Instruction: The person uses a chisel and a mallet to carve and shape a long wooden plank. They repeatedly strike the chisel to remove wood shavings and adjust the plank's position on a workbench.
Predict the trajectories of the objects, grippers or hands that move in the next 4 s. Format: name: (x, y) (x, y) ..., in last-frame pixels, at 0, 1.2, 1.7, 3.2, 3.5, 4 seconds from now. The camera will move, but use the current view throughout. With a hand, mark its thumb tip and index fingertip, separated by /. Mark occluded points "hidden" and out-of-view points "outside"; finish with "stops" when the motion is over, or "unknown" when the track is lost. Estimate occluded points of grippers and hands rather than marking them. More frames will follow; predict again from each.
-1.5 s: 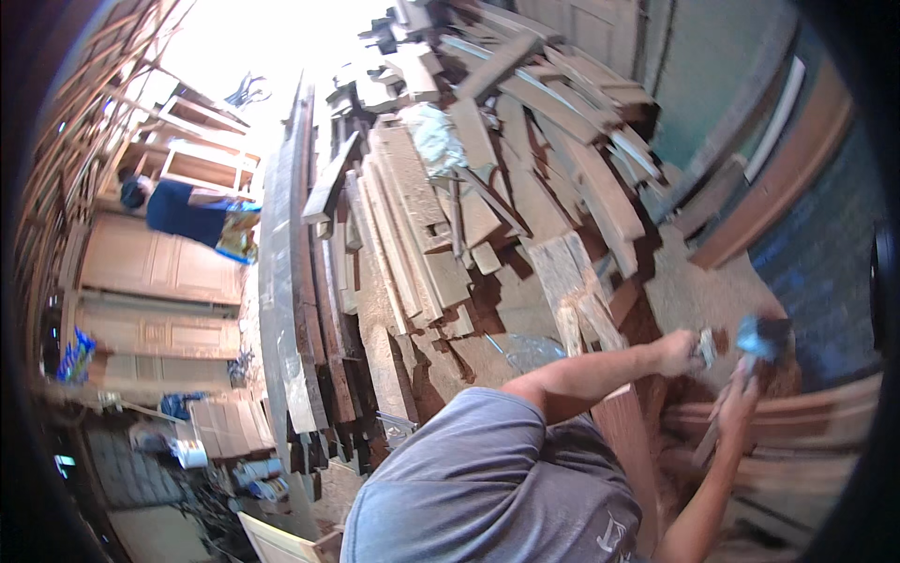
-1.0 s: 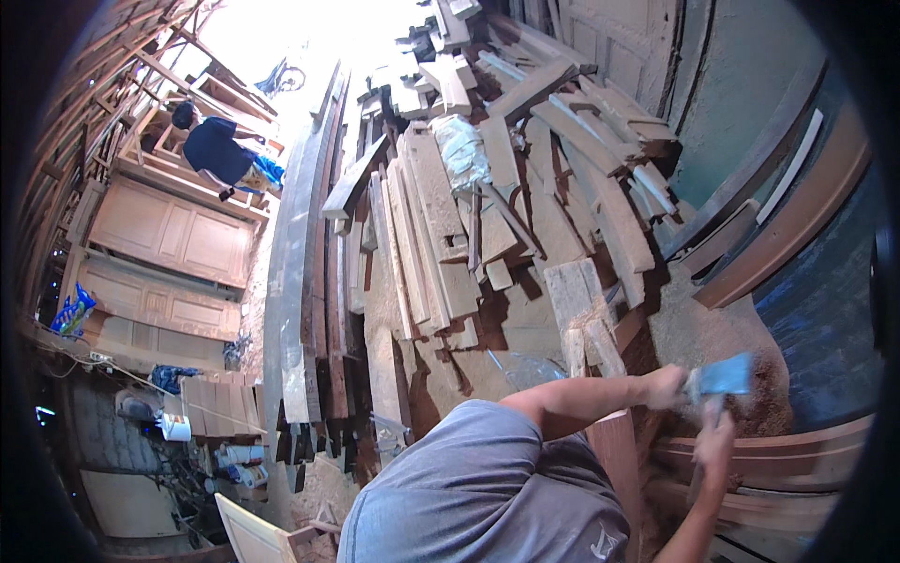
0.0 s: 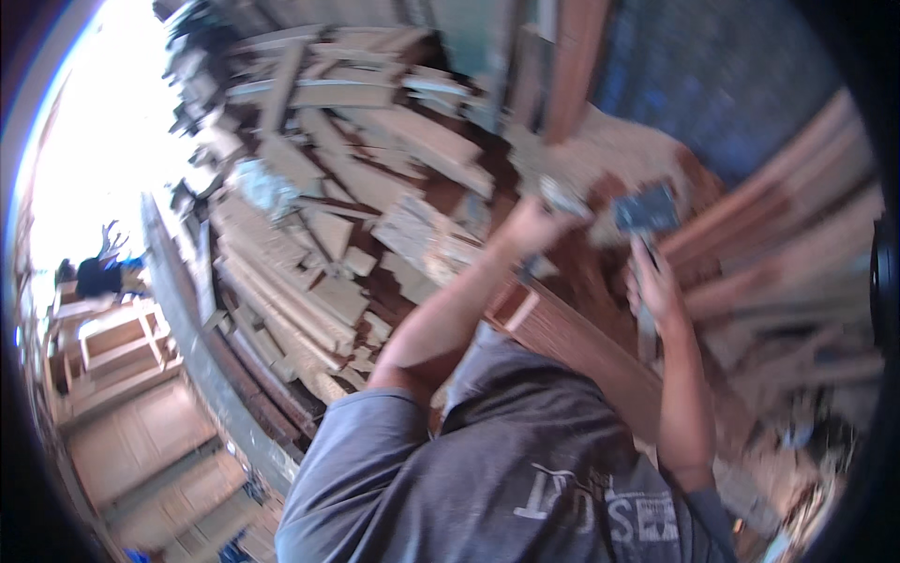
chisel with frayed wooden handle: (554, 201) (567, 241) (560, 263) (557, 264) (569, 223) (567, 254)
steel hatchet with wooden handle: (644, 236) (641, 202) (600, 243) (596, 251) (658, 197) (608, 255)
left hand: (582, 216)/(579, 208) (588, 251)/(583, 246) (582, 273)/(576, 263) (587, 262)/(580, 253) (592, 234)/(586, 232) (575, 276)/(565, 277)
right hand: (639, 239)/(633, 269) (629, 211)/(626, 237) (603, 251)/(617, 266) (602, 253)/(613, 274) (646, 203)/(643, 235) (609, 268)/(604, 291)

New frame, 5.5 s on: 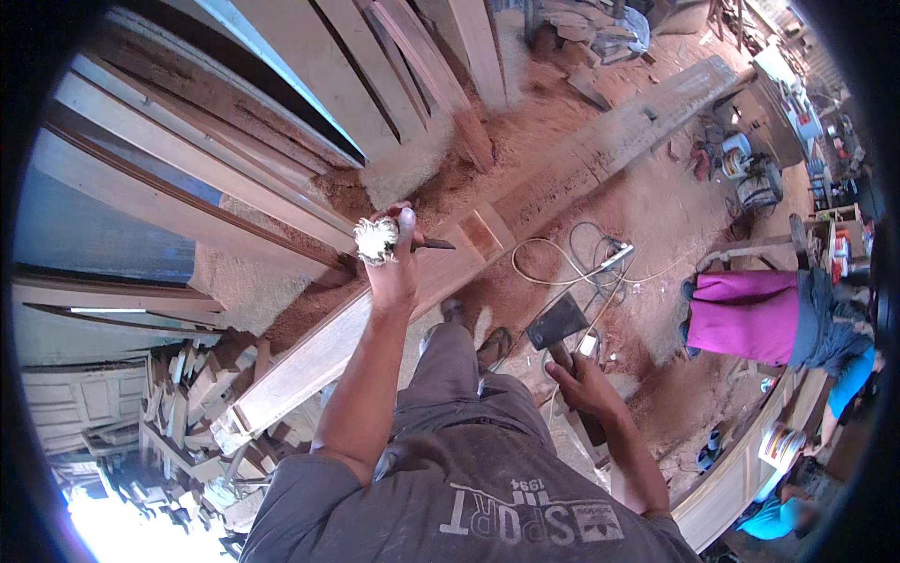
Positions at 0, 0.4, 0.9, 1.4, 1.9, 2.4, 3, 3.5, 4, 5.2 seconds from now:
chisel with frayed wooden handle: (391, 241) (399, 245) (411, 248) (414, 262) (422, 262) (418, 276) (433, 273) (409, 205) (445, 196) (481, 218)
steel hatchet with wooden handle: (562, 346) (563, 256) (366, 174) (321, 212) (332, 221) (360, 235) (413, 234) (528, 128) (545, 114) (512, 174)
left hand: (410, 216)/(404, 212) (410, 219)/(406, 231) (427, 214)/(414, 211) (424, 222)/(416, 221) (438, 222)/(427, 219) (441, 243)/(433, 235) (443, 242)/(439, 236) (421, 172)/(421, 184) (454, 170)/(455, 178) (482, 194)/(478, 188)
right hand: (549, 366)/(562, 371) (553, 285)/(570, 290) (394, 204)/(423, 185) (366, 235)/(374, 198) (384, 241)/(409, 201) (419, 250)/(435, 210) (442, 244)/(465, 216) (533, 149)/(557, 169) (557, 143)/(572, 154) (536, 198)/(550, 191)

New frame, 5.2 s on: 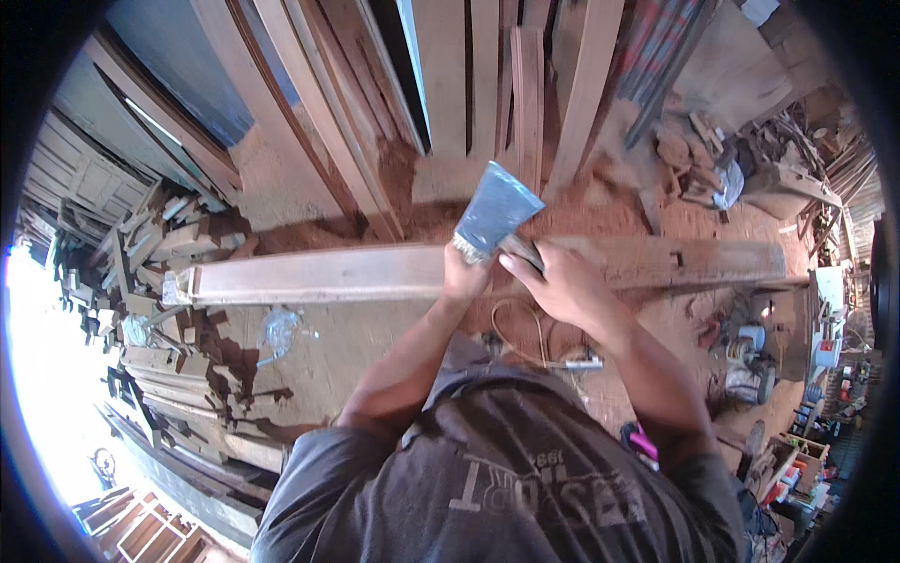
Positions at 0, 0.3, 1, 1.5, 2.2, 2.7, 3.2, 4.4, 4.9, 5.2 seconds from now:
chisel with frayed wooden handle: (470, 252) (414, 217) (456, 192) (468, 198) (467, 225) (465, 223) (471, 226) (477, 235) (447, 213) (459, 239)
steel hatchet with wooden handle: (509, 231) (566, 279) (556, 266) (502, 99) (483, 116) (476, 136) (499, 114) (478, 158) (543, 199) (568, 241)
left hand: (483, 233)/(483, 227) (437, 188)/(423, 189) (482, 166)/(470, 174) (492, 177)/(490, 182) (491, 203)/(486, 205) (487, 200)/(484, 207) (493, 209)/(491, 212) (492, 213)/(493, 214) (469, 185)/(457, 191) (482, 210)/(471, 216)
right hand: (513, 261)/(533, 263) (557, 296)/(568, 306) (561, 294)/(570, 315) (500, 136)/(515, 156) (487, 141)/(510, 170) (484, 161)/(516, 177) (489, 154)/(520, 175) (490, 178)/(518, 199) (551, 214)/(559, 247) (569, 256)/(576, 283)

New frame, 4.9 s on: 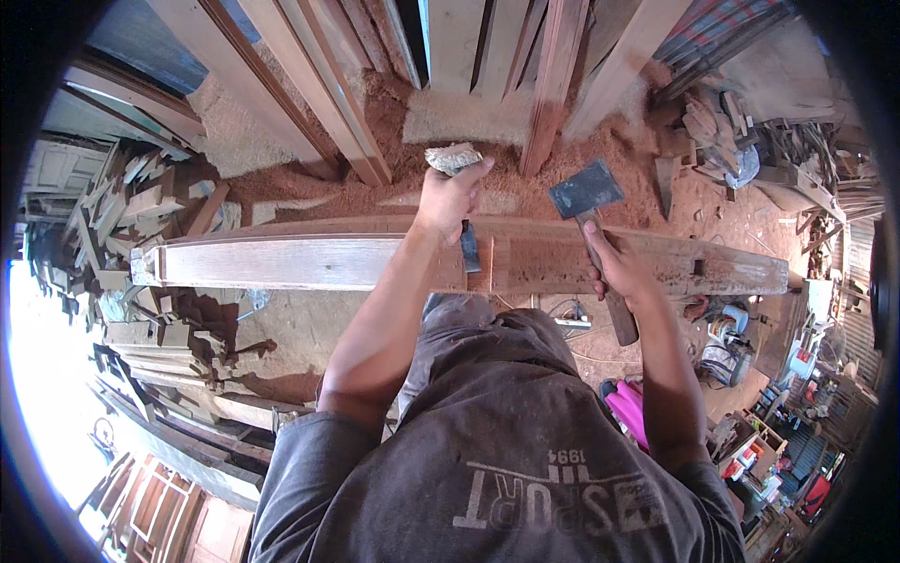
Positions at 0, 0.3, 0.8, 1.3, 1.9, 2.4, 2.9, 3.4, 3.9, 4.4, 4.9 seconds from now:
chisel with frayed wooden handle: (460, 201) (473, 235) (469, 214) (480, 217) (486, 241) (475, 311) (520, 330) (610, 244) (626, 241) (623, 240) (598, 246)
steel hatchet with wooden handle: (591, 217) (605, 264) (614, 194) (539, 99) (578, 206) (610, 272) (634, 302) (621, 290) (622, 264) (612, 266) (605, 270)
left hand: (491, 167)/(475, 173) (505, 200)/(490, 206) (500, 179)/(490, 188) (507, 192)/(504, 196) (522, 217)/(512, 216) (484, 325)/(484, 281) (556, 350)/(548, 329) (376, 354)/(369, 344) (332, 361)/(324, 352) (305, 335)/(301, 329) (321, 355)/(318, 351)
right hand: (589, 221)/(588, 255) (596, 266)/(596, 292) (603, 201)/(603, 232) (520, 129)/(539, 151) (571, 209)/(583, 239) (599, 287)/(614, 277) (504, 356)/(503, 323) (603, 261)/(622, 247) (627, 266)/(641, 245) (610, 264)/(630, 245) (589, 260)/(610, 257)

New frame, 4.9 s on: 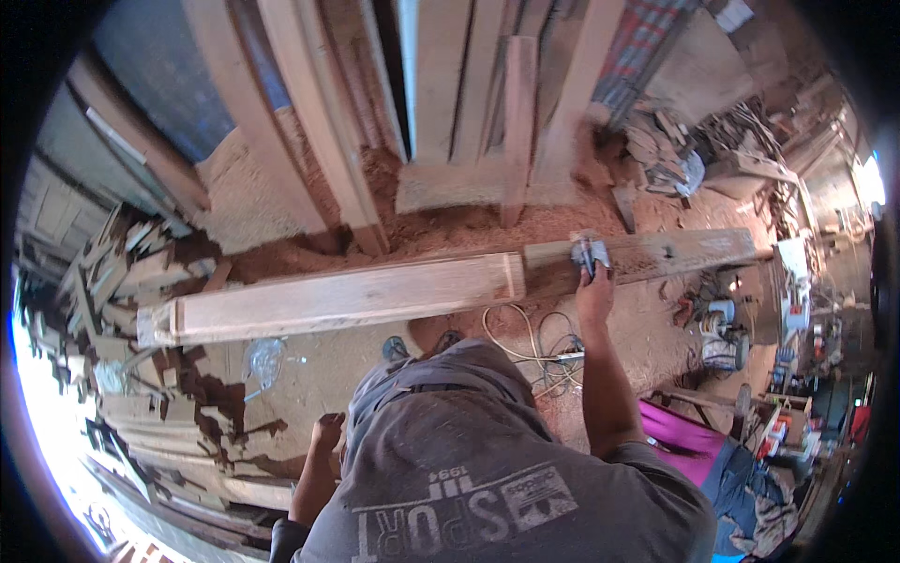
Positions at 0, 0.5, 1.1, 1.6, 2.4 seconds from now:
chisel with frayed wooden handle: (585, 256) (584, 267) (473, 230) (187, 354) (180, 435)
steel hatchet with wooden handle: (596, 265) (595, 268) (456, 235) (157, 391) (159, 440)
left hand: (343, 416)/(339, 414) (335, 395)/(332, 394) (343, 456)/(342, 458) (286, 477)/(291, 476) (391, 474)/(394, 471)
right hand: (581, 270)/(597, 263) (575, 285)/(592, 276) (458, 262)/(489, 242) (202, 377)/(199, 349) (189, 436)/(185, 426)

